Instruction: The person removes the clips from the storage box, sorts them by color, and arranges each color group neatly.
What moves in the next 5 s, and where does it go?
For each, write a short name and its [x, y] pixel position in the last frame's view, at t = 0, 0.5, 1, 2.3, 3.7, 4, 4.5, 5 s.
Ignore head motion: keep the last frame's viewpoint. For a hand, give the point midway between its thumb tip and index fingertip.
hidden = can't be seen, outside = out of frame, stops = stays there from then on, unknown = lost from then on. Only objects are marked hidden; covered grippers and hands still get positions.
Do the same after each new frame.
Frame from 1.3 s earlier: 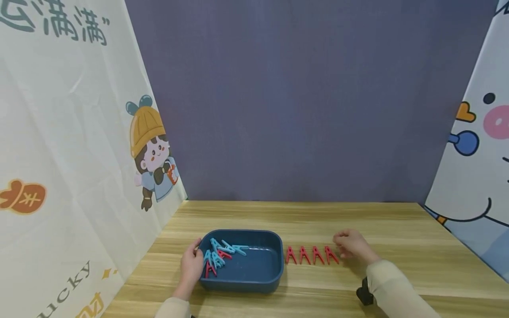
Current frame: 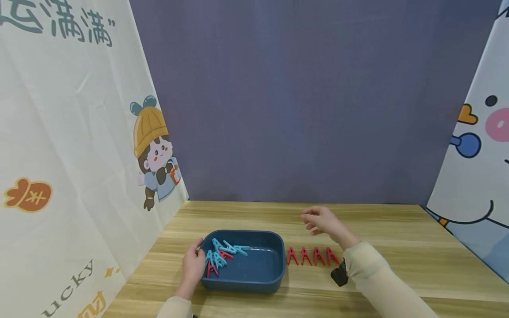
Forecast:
right hand: [304, 216] [286, 217] [274, 218] [242, 232] [212, 262] [211, 266] [211, 264] [207, 276]

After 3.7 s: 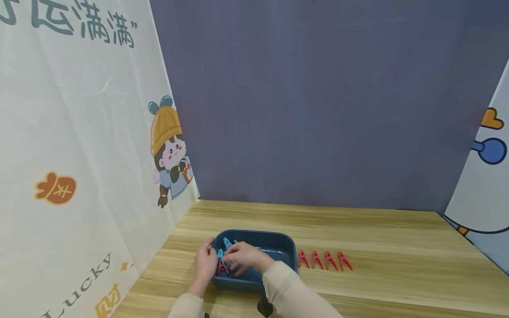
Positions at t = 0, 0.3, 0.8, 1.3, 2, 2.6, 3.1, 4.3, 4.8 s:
red clothespin: [222, 268] [222, 268] [222, 268] [224, 267] [227, 267] [240, 249] [258, 239] [295, 224] [309, 224]
right hand: [224, 261] [223, 264] [222, 263] [218, 274] [229, 268] [243, 250] [260, 241] [299, 225] [314, 224]

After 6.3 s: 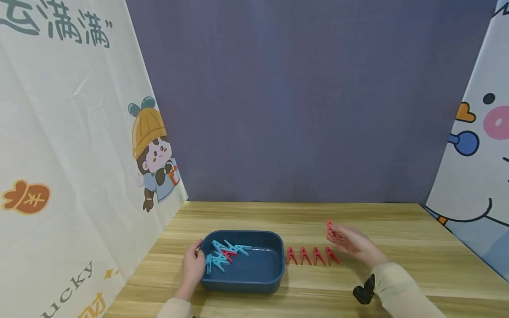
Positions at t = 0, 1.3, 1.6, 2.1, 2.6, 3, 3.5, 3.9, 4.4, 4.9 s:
red clothespin: [331, 231] [344, 247] [346, 251] stops
right hand: [335, 230] [348, 251] [351, 255] [352, 257] [352, 249] [346, 235] [332, 227] [317, 220] [302, 217] [291, 217]

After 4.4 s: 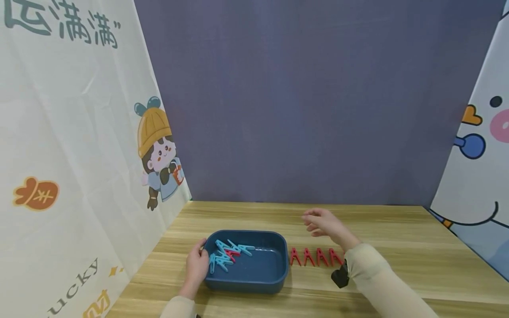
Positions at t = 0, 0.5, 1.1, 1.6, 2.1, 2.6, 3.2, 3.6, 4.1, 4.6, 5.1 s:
right hand: [306, 218] [294, 218] [284, 220] [273, 225] [262, 228] [252, 232] [242, 239] [236, 244] [230, 253] stops

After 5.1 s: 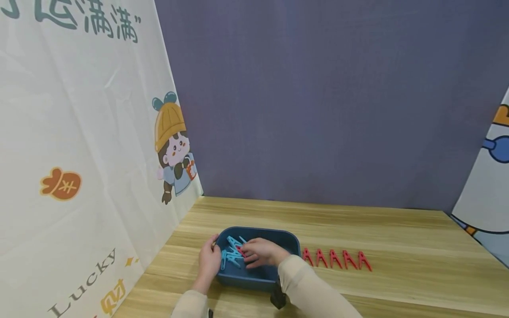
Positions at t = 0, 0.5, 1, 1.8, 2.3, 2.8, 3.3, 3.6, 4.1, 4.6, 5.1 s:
red clothespin: [242, 252] [242, 254] [243, 254] [246, 250] [252, 240] [258, 235] [269, 232] [275, 229] [291, 227] [306, 223] [320, 223]
right hand: [243, 252] [244, 255] [245, 256] [243, 250] [250, 239] [257, 234] [268, 231] [275, 229] [293, 225] [310, 222] [324, 222]

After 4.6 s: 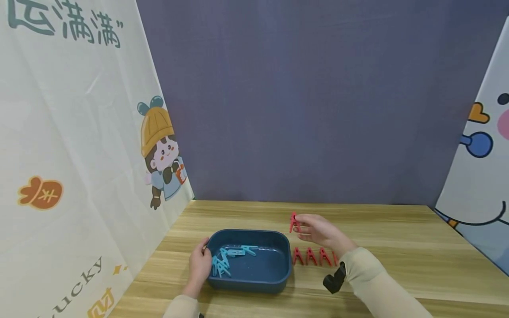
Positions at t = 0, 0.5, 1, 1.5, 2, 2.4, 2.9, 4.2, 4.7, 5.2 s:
red clothespin: [294, 223] [308, 222] [318, 223] [331, 226] [343, 230] [347, 232] [353, 237] [367, 255] stops
right hand: [298, 222] [312, 221] [323, 222] [337, 226] [349, 229] [353, 230] [359, 237] [369, 255] [369, 257] [374, 257]

